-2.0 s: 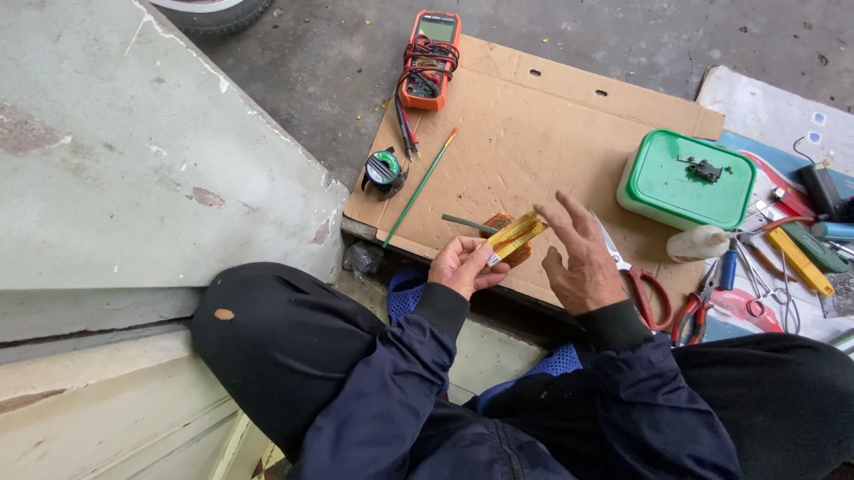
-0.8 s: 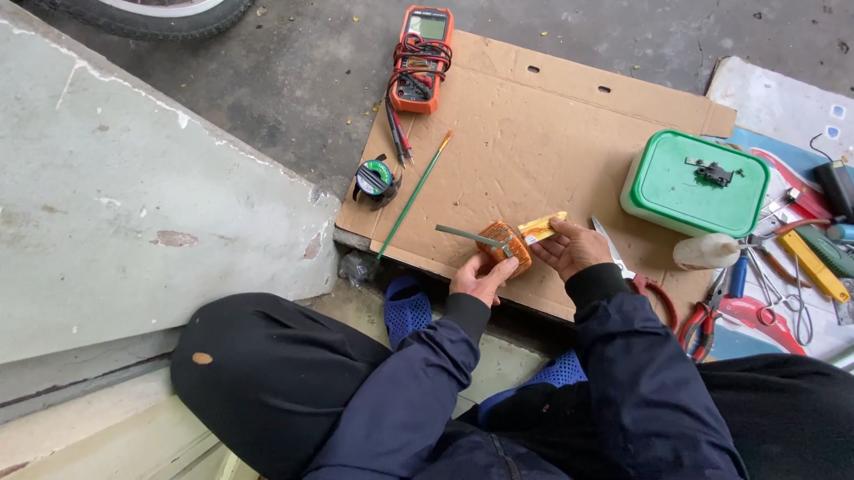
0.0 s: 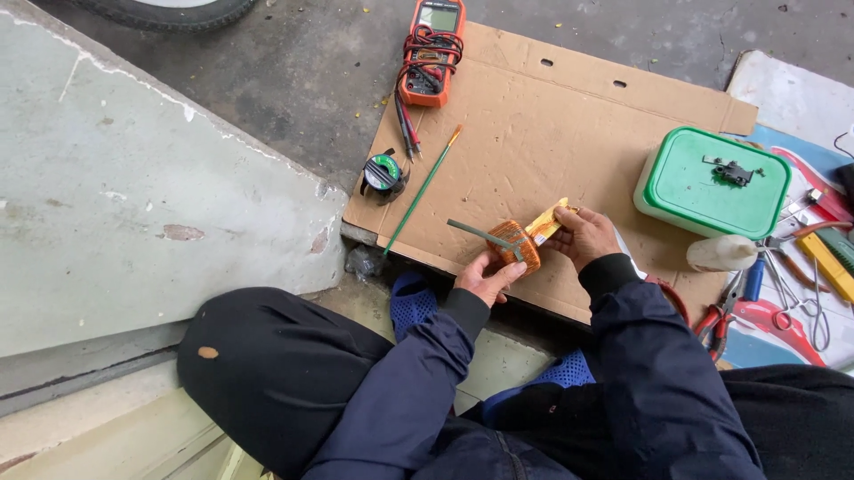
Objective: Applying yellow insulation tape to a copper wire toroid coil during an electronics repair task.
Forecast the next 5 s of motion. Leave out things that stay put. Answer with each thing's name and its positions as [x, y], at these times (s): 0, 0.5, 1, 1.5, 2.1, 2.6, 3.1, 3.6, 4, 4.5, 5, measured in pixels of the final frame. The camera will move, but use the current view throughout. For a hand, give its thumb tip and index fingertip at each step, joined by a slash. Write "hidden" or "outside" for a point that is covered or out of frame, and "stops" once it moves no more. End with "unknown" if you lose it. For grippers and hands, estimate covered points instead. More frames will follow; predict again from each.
copper wire toroid coil: [514, 248] [516, 245] [518, 241] [522, 240] [525, 242] [522, 243] [523, 241] [521, 239] [539, 252] [528, 246] [517, 240]
yellow card shuttle wound with copper wire: [547, 223] [560, 232] [554, 232] [548, 234] [548, 238] [504, 251] [495, 253] [517, 233] [541, 211] [564, 193] [589, 211]
thin grey-green strip: [480, 233] [484, 226] [483, 221] [488, 219] [491, 218] [488, 225] [489, 225] [484, 225] [461, 211] [481, 224] [481, 224]
left hand: [525, 265]/[510, 261] [523, 262]/[509, 254] [525, 254]/[501, 240] [528, 255]/[499, 235] [502, 243]/[499, 238] [510, 240]/[499, 240] [488, 248]/[488, 250] [495, 247]/[489, 257] [535, 212]/[529, 213] [564, 195]/[557, 194] [495, 245]/[484, 249]
right hand: [554, 207]/[557, 210] [565, 220]/[580, 217] [560, 221]/[572, 211] [537, 231]/[548, 222] [561, 216]/[550, 232] [540, 260]/[564, 236] [502, 267]/[543, 242] [504, 267]/[539, 243] [514, 272]/[537, 251] [545, 221]/[560, 222] [583, 204]/[591, 194]

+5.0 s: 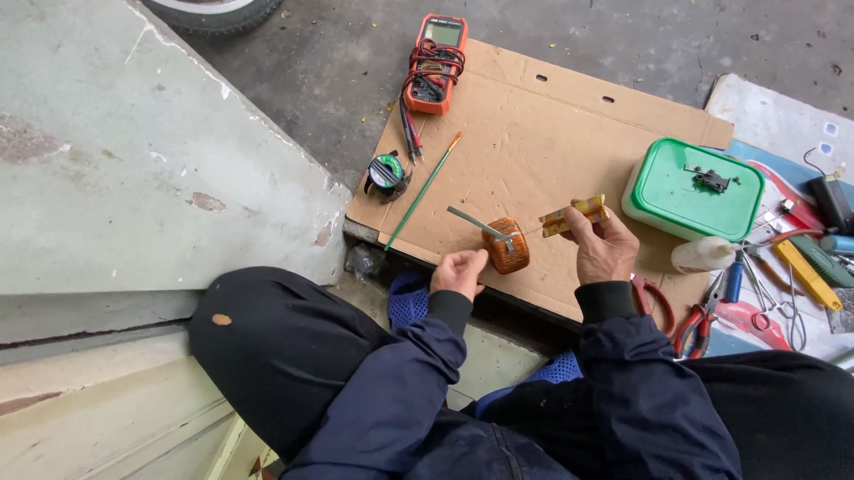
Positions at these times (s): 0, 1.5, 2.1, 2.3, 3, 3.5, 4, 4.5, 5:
yellow card shuttle wound with copper wire: [572, 216] [545, 235] [481, 256] [482, 256] [469, 258] [464, 250] [485, 238] [528, 228] [574, 217]
thin grey-green strip: [478, 223] [473, 220] [474, 218] [470, 222] [471, 225] [474, 228] [454, 219] [453, 216] [477, 225]
left hand: [485, 249]/[474, 254] [501, 257]/[494, 250] [496, 252]/[490, 248] [491, 253]/[489, 253] [466, 255]/[465, 253] [453, 253]/[458, 236] [476, 236]/[476, 223] [519, 225]/[518, 214] [516, 241]/[493, 247]
right hand: [567, 210]/[575, 201] [533, 232]/[555, 217] [540, 225]/[527, 233] [540, 238]/[532, 236] [492, 269]/[532, 237] [493, 268]/[533, 239] [493, 271]/[532, 241] [519, 233]/[517, 209] [563, 221]/[565, 215]

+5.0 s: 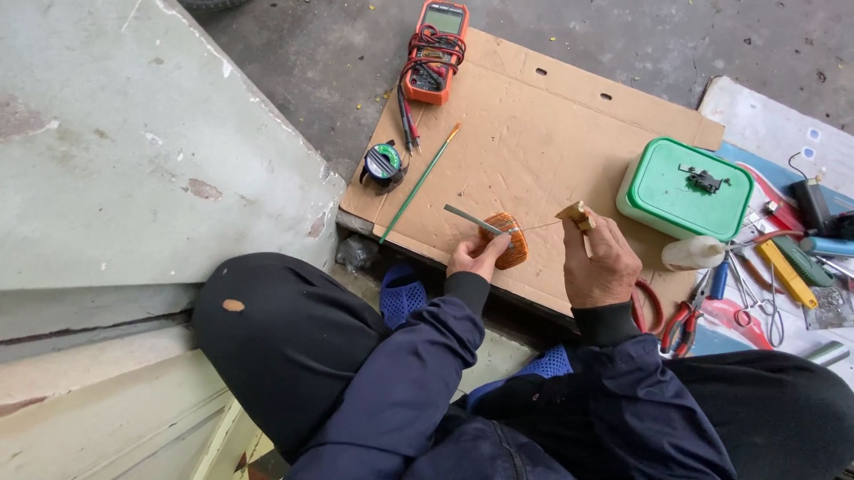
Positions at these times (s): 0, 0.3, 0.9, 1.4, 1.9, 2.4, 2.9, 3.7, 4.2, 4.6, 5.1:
copper wire toroid coil: [504, 240] [496, 241] [502, 246] [502, 248] [502, 246] [494, 245] [479, 220] [490, 221] [491, 236] [491, 247] [493, 249]
yellow card shuttle wound with copper wire: [575, 215] [587, 217] [572, 234] [584, 230] [559, 217] [519, 240] [507, 219] [517, 235] [522, 249] [518, 255] [514, 257]
thin grey-green strip: [472, 219] [464, 218] [469, 223] [468, 225] [469, 223] [459, 214] [450, 189] [475, 177] [476, 193] [468, 212] [461, 215]
left hand: [512, 236]/[487, 241] [512, 230]/[493, 242] [514, 240]/[499, 250] [514, 238]/[491, 248] [516, 237]/[496, 244] [500, 232]/[487, 239] [464, 197]/[468, 200] [494, 187]/[484, 196] [502, 210]/[488, 225] [496, 223]/[479, 247] [499, 226]/[483, 249]
right hand: [564, 218]/[566, 212] [575, 219]/[578, 221] [562, 232]/[581, 228] [573, 226]/[593, 224] [561, 224]/[566, 205] [536, 256]/[527, 239] [523, 237]/[512, 209] [530, 238]/[523, 237] [524, 255]/[526, 250] [525, 254]/[527, 247] [518, 257]/[521, 255]

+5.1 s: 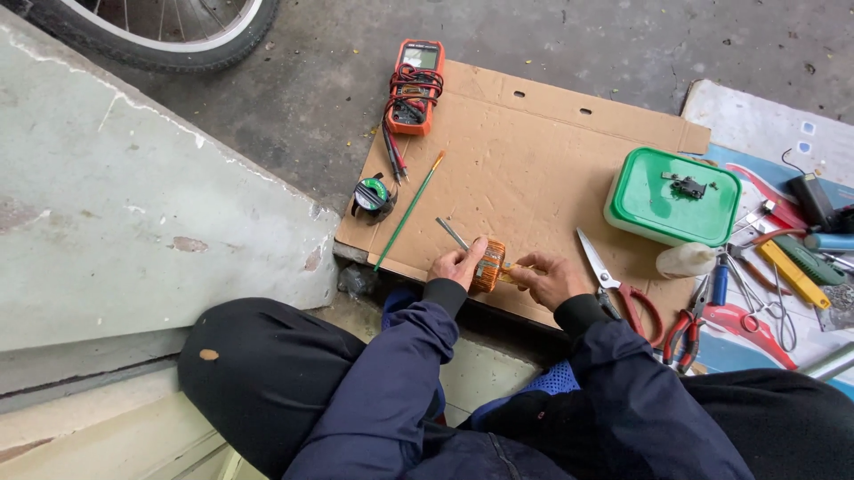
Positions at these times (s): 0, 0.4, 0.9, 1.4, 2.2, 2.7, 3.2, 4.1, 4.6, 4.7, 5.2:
yellow card shuttle wound with copper wire: [508, 272] [503, 270] [513, 267] [514, 267] [509, 265] [463, 255] [462, 252] [453, 256] [392, 220] [390, 222] [373, 200]
thin grey-green strip: [452, 235] [450, 238] [450, 228] [459, 238] [461, 230] [464, 229] [464, 220] stops
left hand: [489, 243]/[478, 265] [485, 246]/[475, 266] [472, 233]/[469, 251] [493, 262]/[477, 253] [486, 254]/[466, 247] [487, 255]/[454, 239] [472, 244]/[459, 241] [454, 239]/[439, 246] [385, 209]/[377, 216] [385, 206]/[377, 214] [356, 182]/[340, 184]
right hand: [512, 272]/[516, 269] [503, 266]/[505, 263] [508, 262]/[513, 257] [509, 263]/[514, 256] [512, 260]/[519, 259] [497, 261]/[503, 258] [491, 262]/[507, 256] [465, 271]/[503, 253] [469, 269]/[501, 257] stops

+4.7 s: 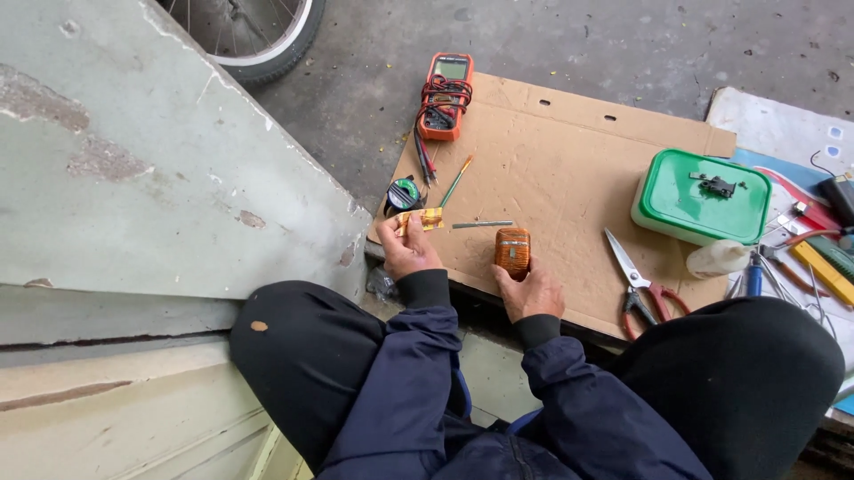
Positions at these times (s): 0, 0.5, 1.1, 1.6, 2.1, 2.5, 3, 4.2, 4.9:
yellow card shuttle wound with copper wire: [418, 221] [402, 200] [401, 197] [438, 203] [470, 220] [449, 190] [498, 183] [524, 236] [524, 222]
left hand: [413, 206]/[405, 214] [388, 182]/[372, 186] [385, 173]/[372, 178] [420, 192]/[423, 195] [460, 202]/[464, 207] [438, 174]/[445, 178] [486, 163]/[487, 150] [541, 213]/[536, 208] [521, 224]/[522, 220]
right hand: [492, 269]/[520, 261] [496, 270]/[524, 262] [500, 274]/[527, 264] [503, 275]/[527, 266] [505, 273]/[527, 266] [505, 273]/[530, 265] [530, 232]/[543, 206] [543, 231]/[543, 234] [533, 239]/[524, 213]

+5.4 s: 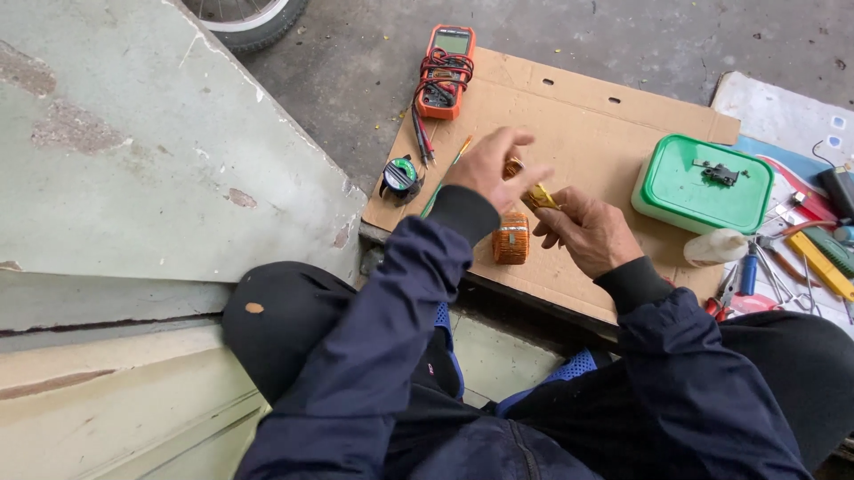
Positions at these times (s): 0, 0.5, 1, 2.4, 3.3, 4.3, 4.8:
copper wire toroid coil: [511, 239] [509, 235] [517, 229] [529, 233] stops
yellow card shuttle wound with copper wire: [531, 188] [565, 184] [620, 222] [567, 267] [561, 261] hidden hidden
left hand: [536, 194]/[524, 179] [532, 259]/[499, 241] [521, 253]/[502, 232] [532, 263]/[525, 244] [535, 262]/[526, 241] [535, 261]/[526, 242] [540, 261]/[528, 230]
right hand: [541, 213]/[542, 215] [565, 217]/[565, 215] [611, 248]/[605, 252] [584, 292]/[589, 290] [566, 280]/[571, 261] [544, 246]/[545, 240] [542, 238]/[547, 240]

